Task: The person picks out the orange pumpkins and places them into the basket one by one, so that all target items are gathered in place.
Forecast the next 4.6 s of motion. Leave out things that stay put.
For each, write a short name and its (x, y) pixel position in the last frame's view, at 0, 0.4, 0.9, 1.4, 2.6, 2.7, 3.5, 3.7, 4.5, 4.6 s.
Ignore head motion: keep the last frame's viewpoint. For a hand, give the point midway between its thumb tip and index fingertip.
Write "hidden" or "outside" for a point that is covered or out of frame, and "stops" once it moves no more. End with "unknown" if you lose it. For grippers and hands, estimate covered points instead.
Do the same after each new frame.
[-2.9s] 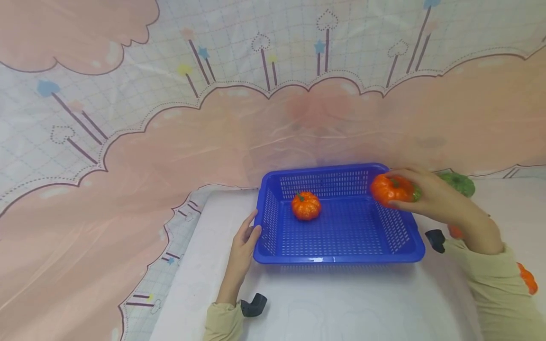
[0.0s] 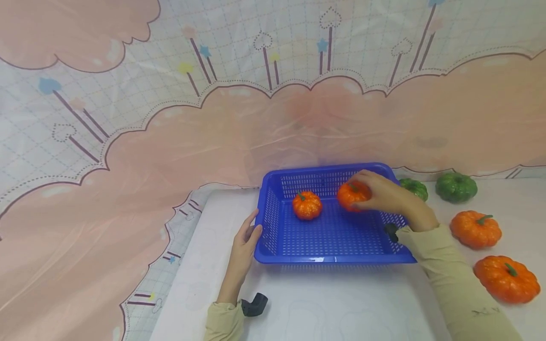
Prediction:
small orange pumpkin: (354, 196) (350, 196) (347, 198) (345, 198) stops
right hand: (343, 196) (340, 197) (337, 198) (334, 197) stops

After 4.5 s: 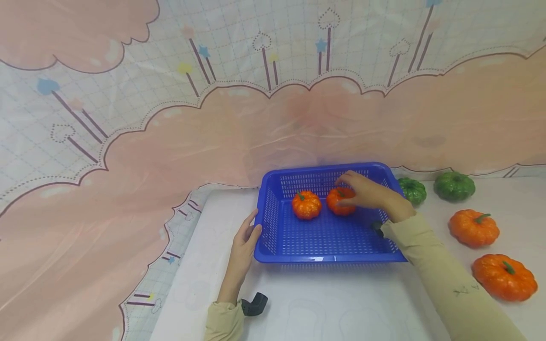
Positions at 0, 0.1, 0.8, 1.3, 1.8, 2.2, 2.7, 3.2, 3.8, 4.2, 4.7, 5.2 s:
right hand: (331, 195) (331, 195) (338, 195) (345, 197) (354, 198) (360, 199) (370, 203) (379, 206) (390, 213) (398, 218) (407, 221) (421, 225)

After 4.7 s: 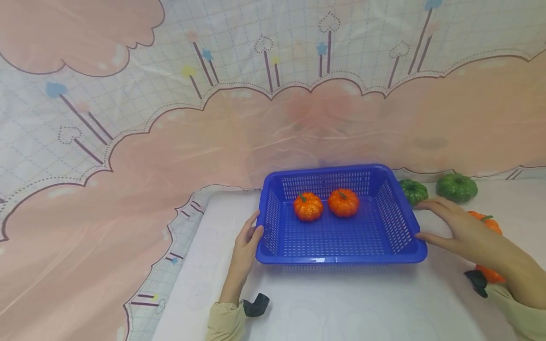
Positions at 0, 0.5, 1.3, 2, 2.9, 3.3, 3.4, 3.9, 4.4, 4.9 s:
large orange pumpkin: (497, 276) (497, 276) (497, 276) (497, 276) (497, 276) (500, 275) (501, 275) (506, 274) (504, 263) (498, 252)
right hand: (409, 222) (423, 226) (445, 241) (464, 252) (476, 263) unknown

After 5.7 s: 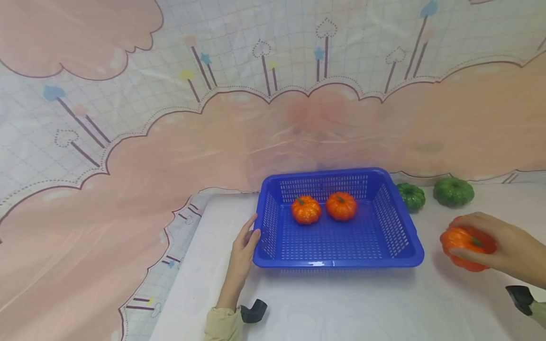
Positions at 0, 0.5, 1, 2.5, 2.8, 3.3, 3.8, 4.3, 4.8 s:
large orange pumpkin: (468, 247) (452, 238) (438, 234) (386, 225) (378, 227) (365, 227) (355, 226) (349, 224) (340, 224)
right hand: (442, 241) (428, 231) (414, 228) (364, 225) (355, 226) (343, 225) (334, 224) (328, 223) (320, 223)

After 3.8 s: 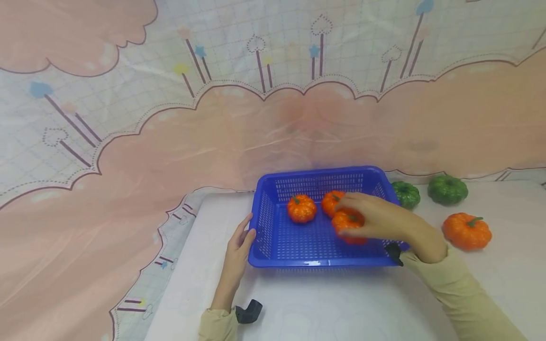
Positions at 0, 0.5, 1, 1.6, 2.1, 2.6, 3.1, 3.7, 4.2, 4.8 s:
large orange pumpkin: (351, 225) (344, 223) (336, 223) (330, 226) (326, 229) (320, 231) stops
right hand: (330, 223) (323, 222) (315, 222) (310, 226) (305, 229) (300, 230) stops

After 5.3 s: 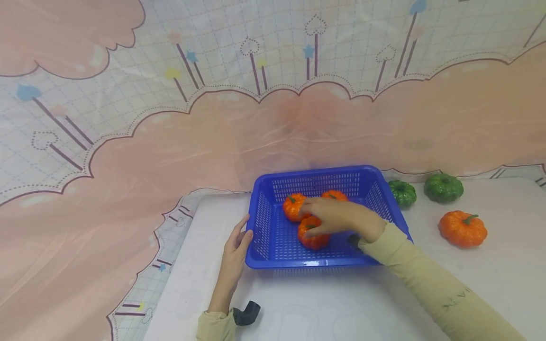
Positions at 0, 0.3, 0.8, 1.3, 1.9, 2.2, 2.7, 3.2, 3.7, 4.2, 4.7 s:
right hand: (297, 227) (303, 226) (312, 223) (326, 215) (344, 213) (350, 215) (359, 215) (369, 214) (379, 215) (389, 216) (400, 218)

